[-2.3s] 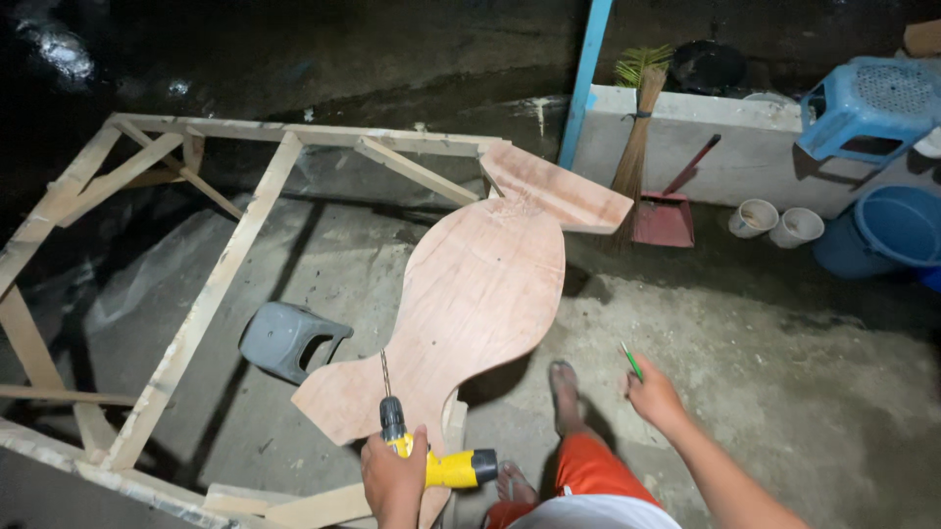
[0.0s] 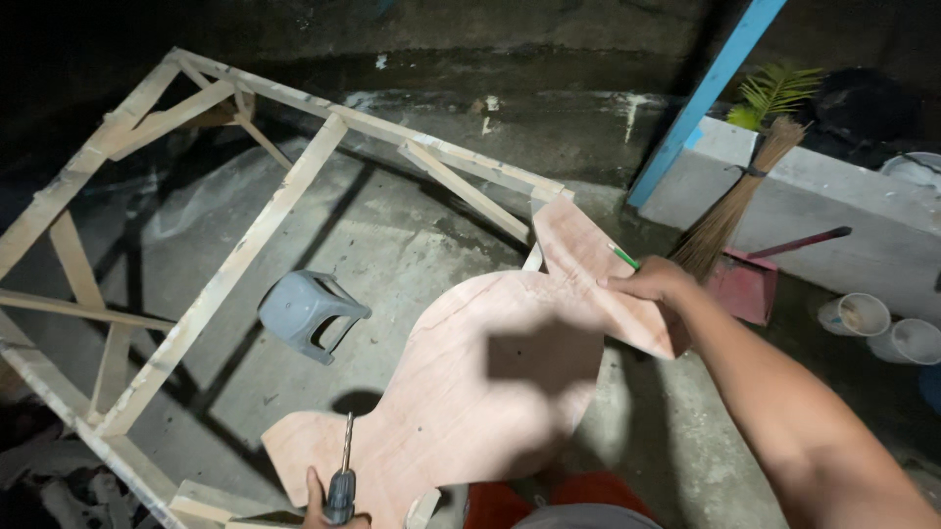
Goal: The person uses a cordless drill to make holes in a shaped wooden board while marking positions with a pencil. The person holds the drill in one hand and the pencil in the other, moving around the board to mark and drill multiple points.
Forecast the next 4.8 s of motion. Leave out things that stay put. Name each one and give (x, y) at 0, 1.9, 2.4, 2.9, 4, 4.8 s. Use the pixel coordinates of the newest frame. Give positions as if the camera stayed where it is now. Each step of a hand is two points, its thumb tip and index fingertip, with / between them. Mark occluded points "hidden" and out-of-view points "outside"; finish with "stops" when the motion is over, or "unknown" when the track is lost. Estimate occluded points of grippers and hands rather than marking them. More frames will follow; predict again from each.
vase-shaped plywood board: (493, 379) (516, 395) (497, 377) (477, 359) hidden (464, 378)
yellow and black cordless drill: (340, 500) hidden (356, 486) (344, 424) hidden (334, 524)
green pencil: (626, 259) (766, 314) (648, 241) (593, 244) (613, 352) (658, 298)
right hand: (597, 283)/(639, 278) (693, 330)/(726, 309) (620, 273)/(638, 250) (576, 271)/(589, 251) (609, 327)/(581, 345) (638, 288)/(660, 285)

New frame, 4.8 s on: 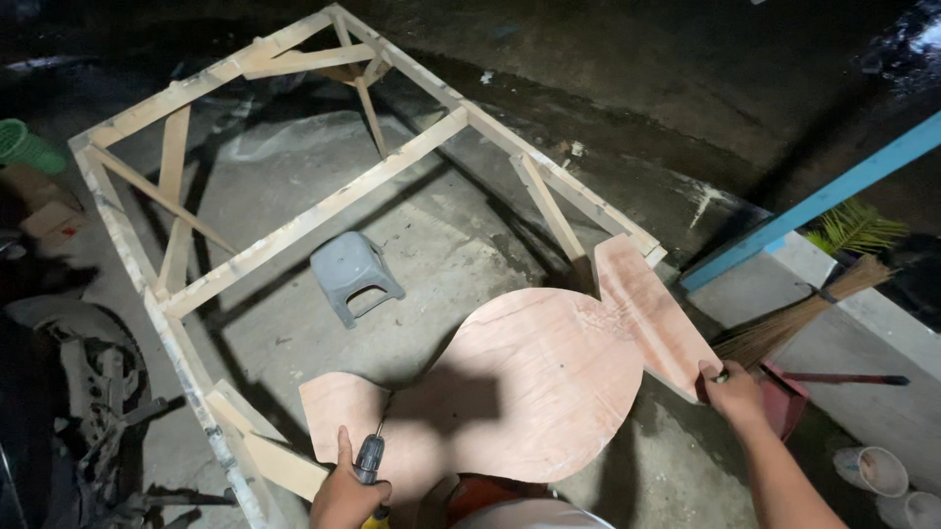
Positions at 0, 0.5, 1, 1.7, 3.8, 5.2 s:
yellow and black cordless drill: (368, 473) (367, 498) stops
green pencil: (719, 378) (717, 378) (744, 382) (658, 374) (682, 326) (637, 320)
left hand: (382, 495)/(339, 426) (386, 519)/(336, 456) (402, 508)/(336, 463) stops
right hand: (705, 362)/(722, 367) (703, 363)/(715, 367) (732, 352)/(722, 341) (640, 361)/(633, 353) (663, 324)/(655, 319) (619, 331)/(621, 340)

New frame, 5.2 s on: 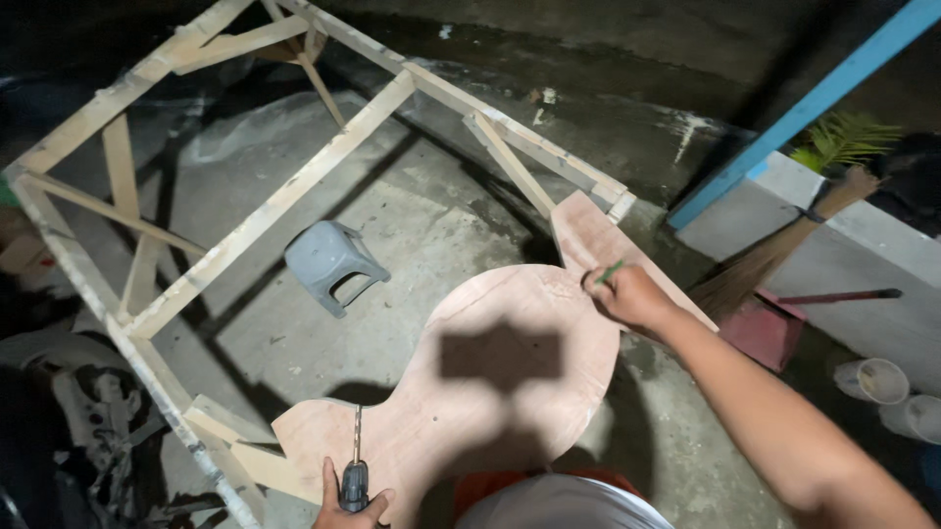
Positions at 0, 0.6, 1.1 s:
green pencil: (607, 275) (610, 284) (625, 292)
right hand: (589, 289)/(593, 298) (595, 291)/(590, 300) (608, 299)/(600, 297)

